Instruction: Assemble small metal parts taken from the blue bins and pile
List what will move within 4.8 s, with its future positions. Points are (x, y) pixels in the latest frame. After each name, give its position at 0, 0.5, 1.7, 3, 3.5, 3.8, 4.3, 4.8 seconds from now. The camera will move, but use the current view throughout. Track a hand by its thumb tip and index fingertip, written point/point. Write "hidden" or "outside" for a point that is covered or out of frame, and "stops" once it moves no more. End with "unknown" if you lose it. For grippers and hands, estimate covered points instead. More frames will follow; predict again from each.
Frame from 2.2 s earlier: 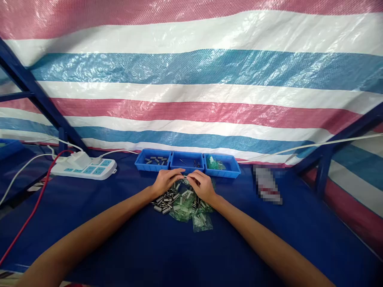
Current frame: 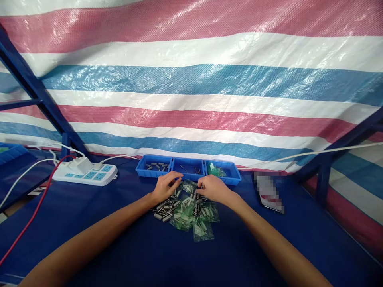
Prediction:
thin metal pin: hidden (195, 193) (190, 175) (190, 181) (190, 180) (189, 181) (188, 181) hidden
right hand: (198, 190)/(201, 191) (198, 193)/(199, 193) (196, 175)/(191, 174) (192, 183)/(188, 180) stops

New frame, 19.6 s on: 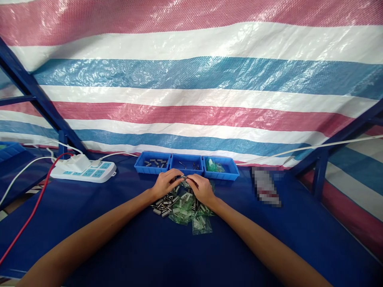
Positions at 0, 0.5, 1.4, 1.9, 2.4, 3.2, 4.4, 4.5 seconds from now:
small metal cylinder: (184, 177) (181, 176) (164, 150) (160, 161) hidden hidden hidden hidden
pile of metal parts and green bags: (184, 207) (184, 207) (184, 207) (184, 207) (184, 207) (186, 205) (186, 200) (186, 199)
left hand: (182, 180)/(183, 176) (181, 179)/(183, 174) (166, 151)/(165, 149) (161, 161)/(161, 160) (177, 177)/(178, 176) unknown
right hand: (188, 180)/(185, 179) (188, 180)/(185, 182) (188, 180)/(185, 183) (188, 180)/(185, 183) (198, 172)/(194, 172) (195, 225)/(192, 187) unknown

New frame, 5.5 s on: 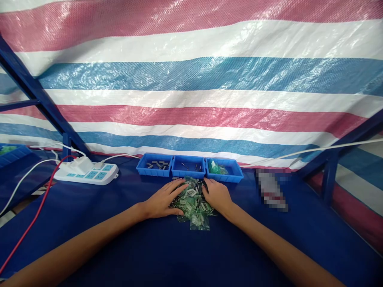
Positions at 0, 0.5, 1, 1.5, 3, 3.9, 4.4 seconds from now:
left hand: (183, 215)/(189, 185) (184, 214)/(191, 187) (184, 214)/(191, 188) (184, 214)/(190, 188) (186, 178)/(188, 174) (186, 179)/(186, 178) (185, 179)/(186, 178)
right hand: (204, 185)/(204, 179) (204, 184)/(204, 182) (204, 184)/(201, 180) (204, 185)/(202, 181) (192, 174)/(190, 178) (191, 178)/(189, 181) (192, 178)/(188, 180)

